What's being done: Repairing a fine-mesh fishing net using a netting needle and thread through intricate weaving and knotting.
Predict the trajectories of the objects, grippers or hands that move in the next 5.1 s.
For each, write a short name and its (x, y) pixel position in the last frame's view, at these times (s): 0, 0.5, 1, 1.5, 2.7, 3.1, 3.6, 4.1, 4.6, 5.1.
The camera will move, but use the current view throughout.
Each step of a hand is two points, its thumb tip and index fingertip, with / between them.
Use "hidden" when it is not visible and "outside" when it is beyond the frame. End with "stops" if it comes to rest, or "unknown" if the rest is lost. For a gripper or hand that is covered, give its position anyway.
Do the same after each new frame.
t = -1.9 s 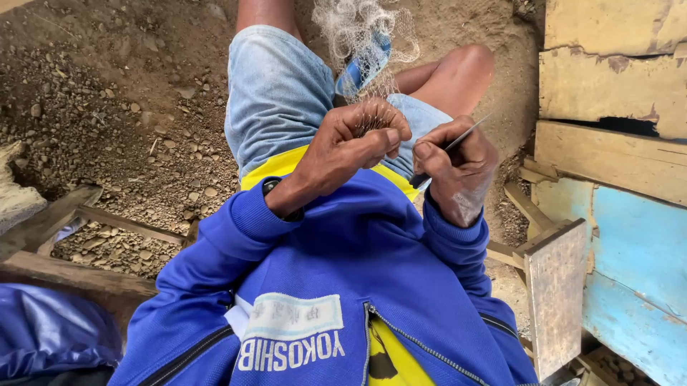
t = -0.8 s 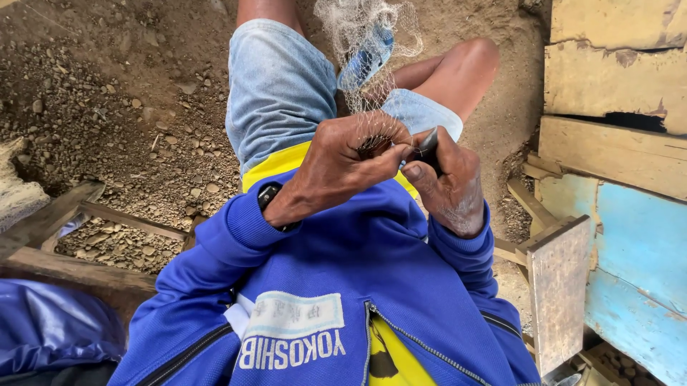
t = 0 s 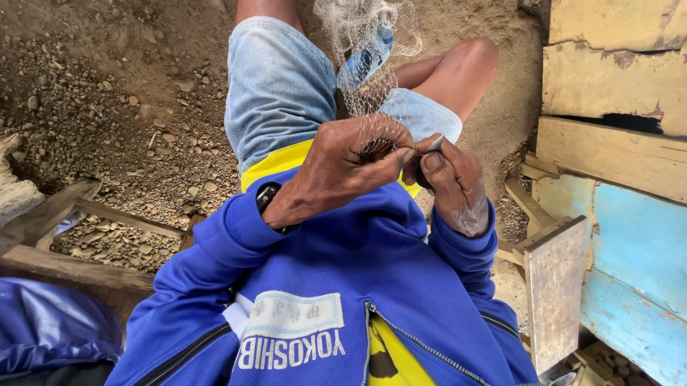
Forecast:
left hand: (413, 149)/(414, 151) (415, 156)/(416, 158) (416, 163)/(426, 164) (417, 165)/(423, 167) (402, 131)/(407, 126) (403, 135)/(408, 129) (402, 153)/(403, 145) (408, 154)/(412, 154) (406, 154)/(411, 157) (405, 160)/(411, 160)
right hand: (426, 156)/(409, 151) (423, 153)/(407, 152) (418, 157)/(400, 167) (422, 167)/(402, 166) (394, 155)/(405, 136) (401, 149)/(408, 145) (411, 151)/(415, 151) (403, 173)/(414, 143) (410, 168)/(415, 158) (409, 173)/(416, 156)

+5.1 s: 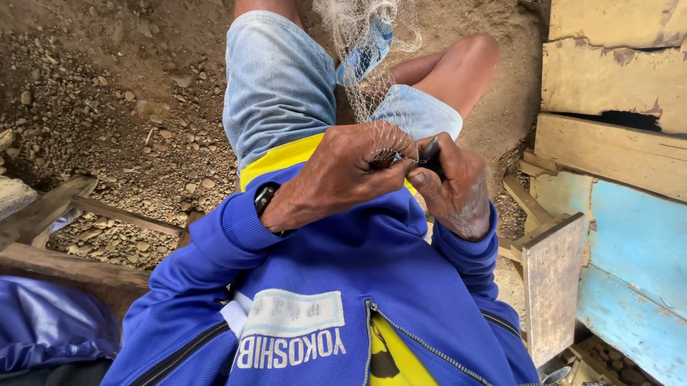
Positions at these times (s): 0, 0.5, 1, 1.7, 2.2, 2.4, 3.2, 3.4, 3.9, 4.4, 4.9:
dark pointed netting tool: (429, 154) (434, 160) (433, 166) (427, 171) (426, 175) (425, 177) (424, 179) (425, 179) (425, 179) (429, 197) (441, 158)
left hand: (407, 158)/(413, 159) (414, 161)/(419, 168) (412, 163)/(415, 166) (406, 177)/(408, 183) (409, 178)/(407, 186) (411, 178)/(411, 184) (416, 182)/(417, 185) (419, 182)/(418, 185) (420, 182)/(418, 184) (416, 158)/(415, 159) (410, 136)/(411, 132)
right hand: (410, 171)/(417, 154) (425, 163)/(411, 172) (435, 162)/(409, 171) (402, 197)/(412, 180) (425, 169)/(414, 187) (425, 161)/(411, 186) (422, 171)/(413, 194) (421, 173)/(410, 193) (416, 169)/(409, 194) (429, 195)/(411, 215) (411, 154)/(422, 140)

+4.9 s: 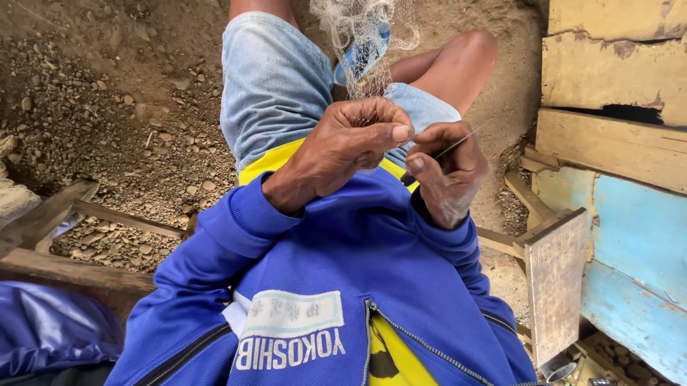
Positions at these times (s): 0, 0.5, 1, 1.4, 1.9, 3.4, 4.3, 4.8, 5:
dark pointed netting tool: (438, 155) (443, 154) (449, 158) (430, 156) (426, 157) (424, 176) (425, 163) (440, 161) (439, 161)
left hand: (405, 134)/(407, 129) (402, 146)/(402, 139) (407, 155)/(408, 151) (408, 154)/(412, 158) (410, 158)/(411, 164) (423, 160)/(426, 169) (404, 143)/(406, 139) (401, 141)/(402, 136) (404, 142)/(408, 138)
right hand: (407, 152)/(418, 137) (422, 147)/(427, 147) (433, 150)/(437, 154) (408, 177)/(416, 151) (422, 157)/(402, 162) (428, 168)/(407, 176) (391, 162)/(405, 147) (411, 157)/(417, 155) (413, 157)/(418, 149)

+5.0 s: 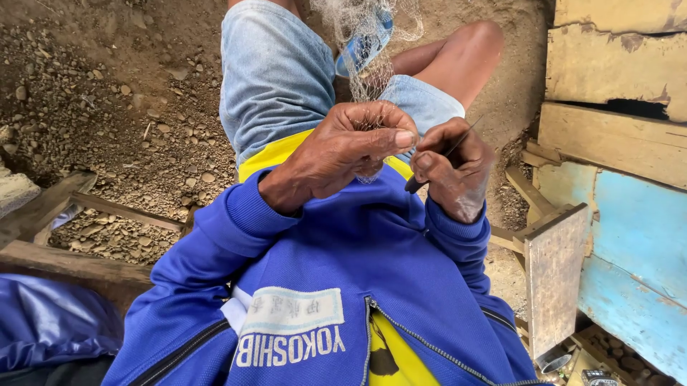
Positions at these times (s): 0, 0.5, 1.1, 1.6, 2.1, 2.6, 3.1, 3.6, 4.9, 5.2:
dark pointed netting tool: (443, 157) (429, 160) (446, 156) (445, 155) (427, 153) (425, 158) (426, 160) (424, 162) (424, 168) (423, 184)
left hand: (409, 137)/(412, 133) (404, 134)/(408, 131) (403, 168)/(409, 141) (405, 150)/(407, 146) (409, 150)/(413, 147) (411, 156)/(407, 167) (412, 160)/(404, 171) (412, 163)/(407, 171) (412, 166)/(415, 175) (415, 154)/(413, 162)
right hand: (417, 152)/(422, 144) (392, 160)/(406, 147) (415, 157)/(420, 156) (409, 153)/(418, 155) (414, 175)/(412, 152) (423, 158)/(405, 165) (420, 160)/(403, 161) (425, 159)/(404, 169) (422, 165)/(403, 177) (426, 167)/(406, 198)

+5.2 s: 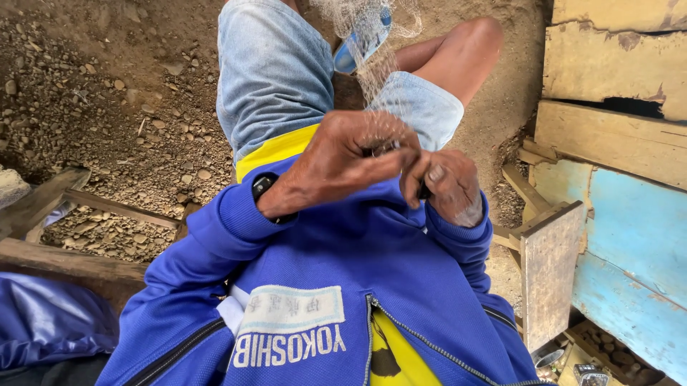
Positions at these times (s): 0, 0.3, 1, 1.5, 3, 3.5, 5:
white fine-mesh fishing net: (370, 49) (366, 40) (363, 40) (366, 33) (365, 45) stops
dark pointed netting tool: (425, 182) (440, 166) (427, 150) (431, 155) (443, 149) (428, 144) (430, 159)
left hand: (419, 153)/(417, 160) (404, 112)/(411, 110) (401, 118)/(409, 120) (413, 141)/(419, 112) (405, 148)/(405, 139) (407, 146)/(412, 141) (418, 155)/(423, 157)
right hand: (428, 166)/(407, 196) (472, 151)/(424, 157) (398, 146)/(406, 140) (412, 136)/(421, 143) (413, 138)/(422, 143) (406, 165)/(414, 140) (429, 150)/(408, 158)

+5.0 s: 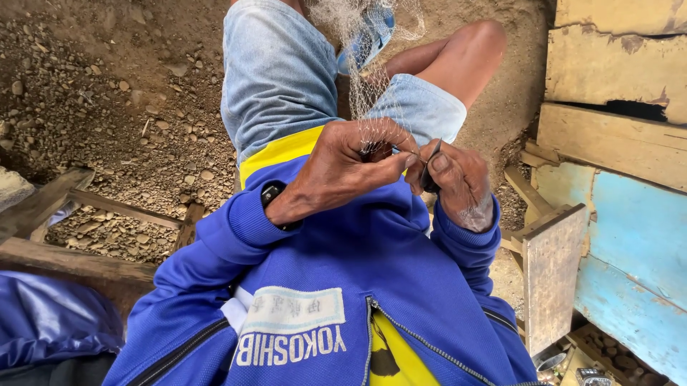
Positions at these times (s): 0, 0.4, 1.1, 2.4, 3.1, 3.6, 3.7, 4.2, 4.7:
dark pointed netting tool: (432, 163) (436, 203) (431, 156) (447, 155) (448, 152) (436, 156) (437, 157) (434, 167) (435, 167)
left hand: (420, 160)/(425, 161) (405, 139)/(409, 137) (406, 138)/(410, 131) (409, 163)/(411, 159) (415, 151)/(418, 160) (413, 153)/(413, 158) (413, 155)/(412, 161) (419, 165)/(415, 173) (420, 165)/(414, 173)
right hand: (431, 154)/(410, 162) (445, 191)/(415, 213) (398, 156)/(410, 139) (418, 156)/(425, 161) (409, 177)/(430, 148) (432, 157)/(414, 163) (435, 159)/(413, 166) (430, 163)/(412, 169) (432, 161)/(407, 177)

